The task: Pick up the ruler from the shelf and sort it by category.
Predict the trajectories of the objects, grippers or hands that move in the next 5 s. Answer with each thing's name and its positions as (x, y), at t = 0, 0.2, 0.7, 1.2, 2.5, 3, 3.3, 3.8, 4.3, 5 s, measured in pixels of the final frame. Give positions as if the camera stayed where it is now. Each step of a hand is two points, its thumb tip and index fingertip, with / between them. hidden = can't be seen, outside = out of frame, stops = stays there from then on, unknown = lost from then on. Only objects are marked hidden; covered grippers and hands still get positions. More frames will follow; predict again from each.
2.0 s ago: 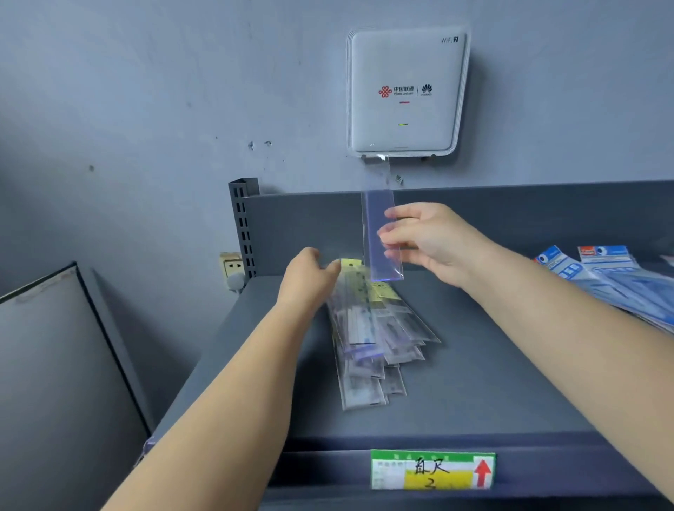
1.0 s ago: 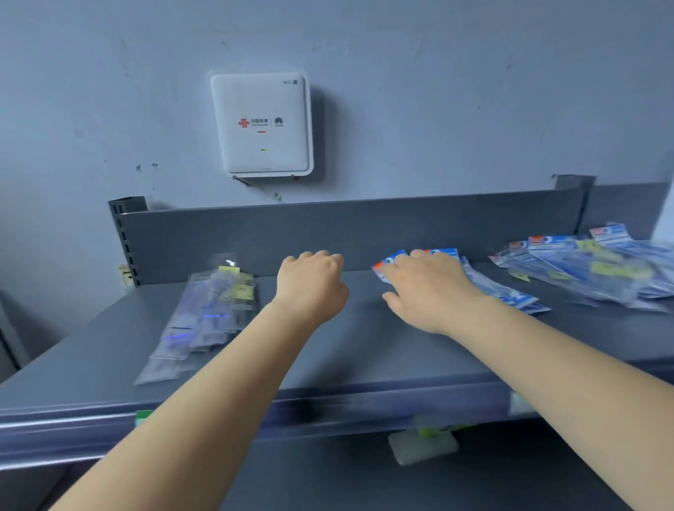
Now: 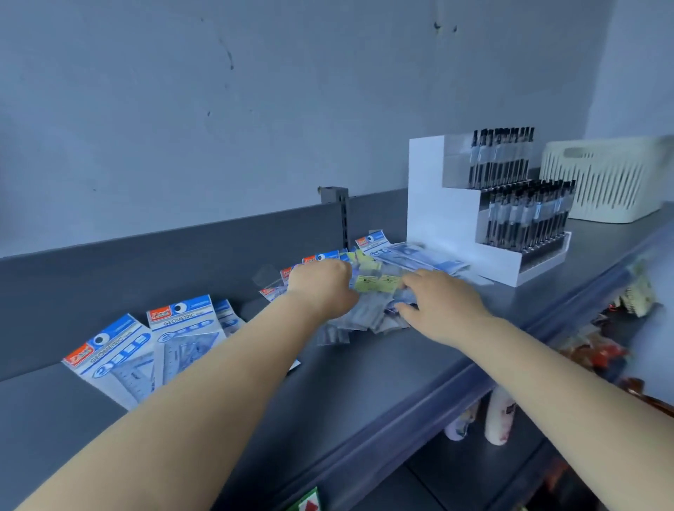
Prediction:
clear ruler with yellow label: (364, 297) (364, 297) (362, 309) (360, 292) hidden hidden hidden outside outside outside
clear ruler with yellow label: (388, 293) (388, 293) (385, 295) (375, 278) outside outside outside outside outside outside
left hand: (348, 283)/(344, 273) (359, 292)/(350, 283) (361, 313)/(354, 312) (362, 296)/(360, 286) unknown
right hand: (394, 296)/(401, 286) (379, 291)/(383, 270) (381, 327)/(361, 304) (378, 307)/(364, 267) unknown

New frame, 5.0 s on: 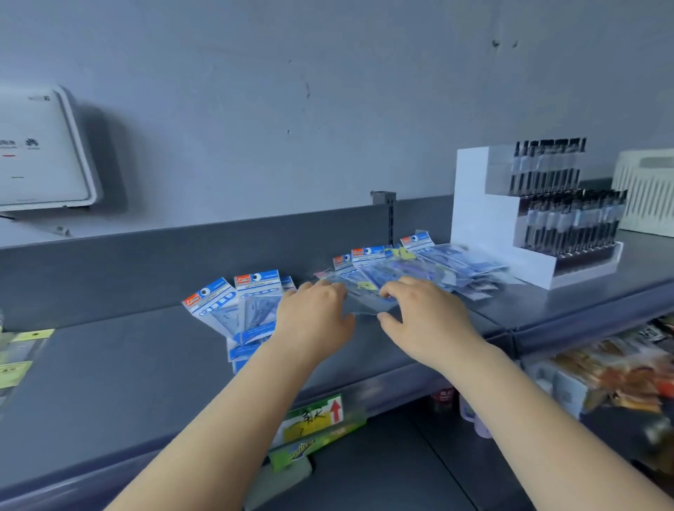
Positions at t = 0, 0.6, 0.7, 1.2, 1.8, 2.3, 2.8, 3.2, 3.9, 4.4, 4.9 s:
set square pack with blue header: (377, 272) (377, 272) (377, 272) (379, 275) (336, 248) (264, 305) stops
clear ruler in plain sleeve: hidden (413, 271) (414, 273) (416, 275) (397, 261) (327, 275) (148, 316) outside outside hidden hidden
left hand: (351, 306)/(344, 290) (382, 272)/(371, 269) (385, 277)/(367, 276) (386, 284)/(360, 266) (327, 258)/(338, 247) (253, 295)/(233, 275) (52, 361)/(52, 335) outside outside outside (155, 319)/(165, 299)
right hand: (376, 300)/(373, 282) (415, 265)/(416, 257) (409, 270)/(413, 261) (398, 289)/(420, 274) (390, 254)/(382, 251) (326, 288)/(320, 272) (154, 330)/(135, 309) outside outside outside (185, 322)/(196, 301)

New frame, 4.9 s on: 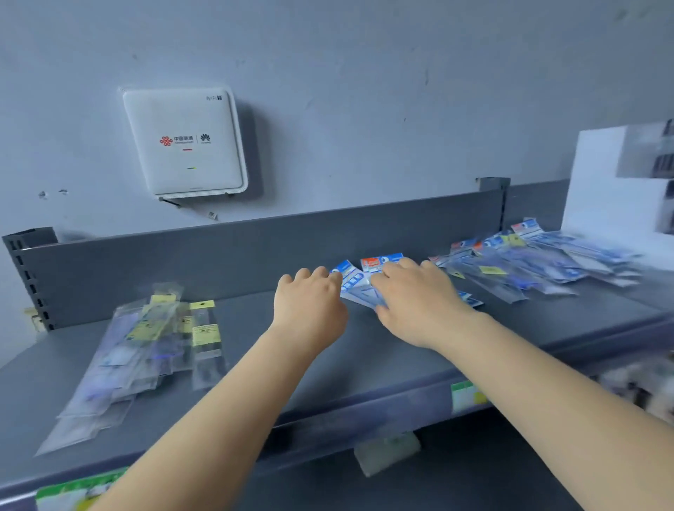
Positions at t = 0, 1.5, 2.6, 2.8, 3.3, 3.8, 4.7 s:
set square pack with blue header: hidden (554, 243) (510, 221) (461, 227) (386, 289) hidden hidden
set square pack with folded header: hidden (586, 245) (549, 224) (507, 225) (423, 224) (423, 281) (423, 281)
left hand: (336, 291)/(336, 274) (549, 241)/(543, 247) (505, 230)/(509, 220) (453, 237)/(458, 225) (364, 260)/(352, 254) (421, 250)/(416, 244) (584, 258)/(540, 253)
right hand: (370, 293)/(369, 276) (591, 247)/(591, 253) (560, 234)/(555, 224) (519, 240)/(511, 229) (433, 234)/(428, 221) (484, 244)/(472, 229) (581, 256)/(575, 237)

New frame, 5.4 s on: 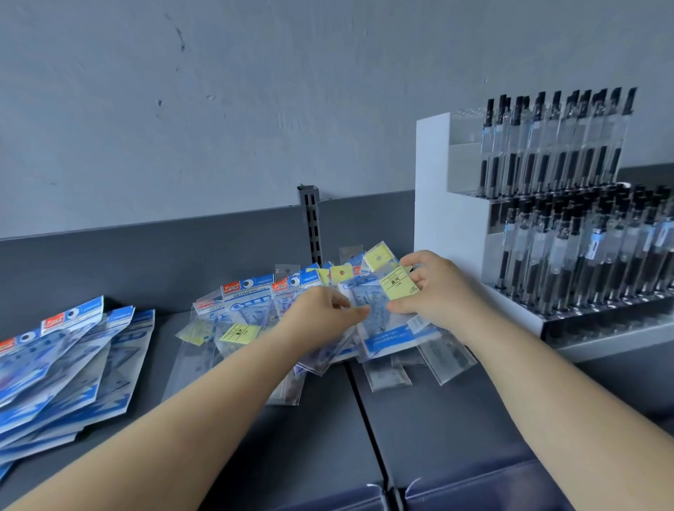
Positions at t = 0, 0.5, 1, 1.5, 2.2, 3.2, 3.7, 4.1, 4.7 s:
blue set square pack: (385, 312) (360, 312) (334, 293) (142, 300) (17, 371) (22, 368) stops
clear ruler with yellow label: (417, 311) (413, 304) (389, 294) (208, 320) outside outside outside outside outside
left hand: (369, 306)/(353, 314) (362, 314)/(327, 289) (319, 289)/(297, 259) (97, 313)/(121, 288) outside outside outside outside outside
right hand: (386, 308)/(394, 264) (383, 301)/(391, 260) (384, 284)/(366, 260) (232, 298)/(216, 271) (11, 363)/(41, 317) outside outside outside outside

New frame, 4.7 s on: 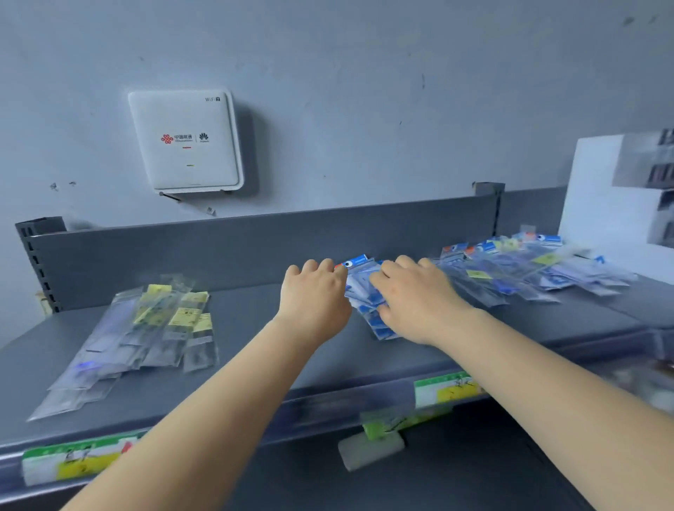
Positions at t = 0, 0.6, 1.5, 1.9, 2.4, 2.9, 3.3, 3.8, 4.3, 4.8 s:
clear ruler with yellow label: (538, 263) (538, 263) (538, 263) (527, 252) (529, 238) (487, 238) (370, 261) (194, 306) (105, 311) (101, 288)
clear ruler in plain sleeve: hidden hidden hidden (568, 263) (558, 251) (531, 225) (435, 239) (269, 280) (193, 285) (166, 275)
left hand: (341, 286)/(339, 271) (501, 279)/(491, 261) (545, 264)/(529, 259) (520, 253)/(522, 254) (528, 251)/(537, 241) (490, 253)/(492, 244) (375, 284)/(378, 271) (201, 335)/(204, 316) (111, 335)/(113, 315) (105, 301)/(103, 288)
right hand: (374, 294)/(370, 276) (533, 292)/(523, 266) (587, 262)/(585, 251) (569, 265)/(570, 254) (586, 259)/(581, 261) (551, 232)/(536, 227) (438, 265)/(446, 256) (275, 316)/(275, 293) (193, 309)/(189, 285) (168, 301)/(166, 277)

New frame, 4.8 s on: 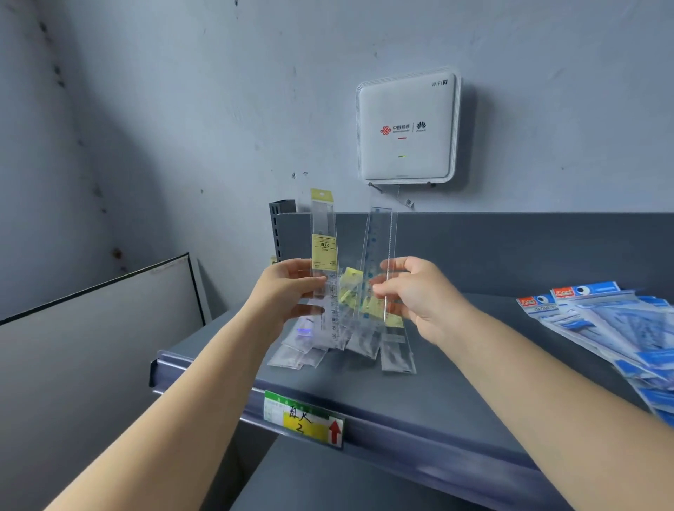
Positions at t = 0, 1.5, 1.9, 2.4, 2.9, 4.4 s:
clear ruler with yellow label: (325, 268) (340, 305) (340, 305) hidden hidden hidden
left hand: (327, 280)/(327, 268) (422, 284)/(419, 264) (669, 349)/(645, 317) outside outside outside
right hand: (376, 292)/(376, 268) (488, 288)/(487, 273) outside outside outside outside

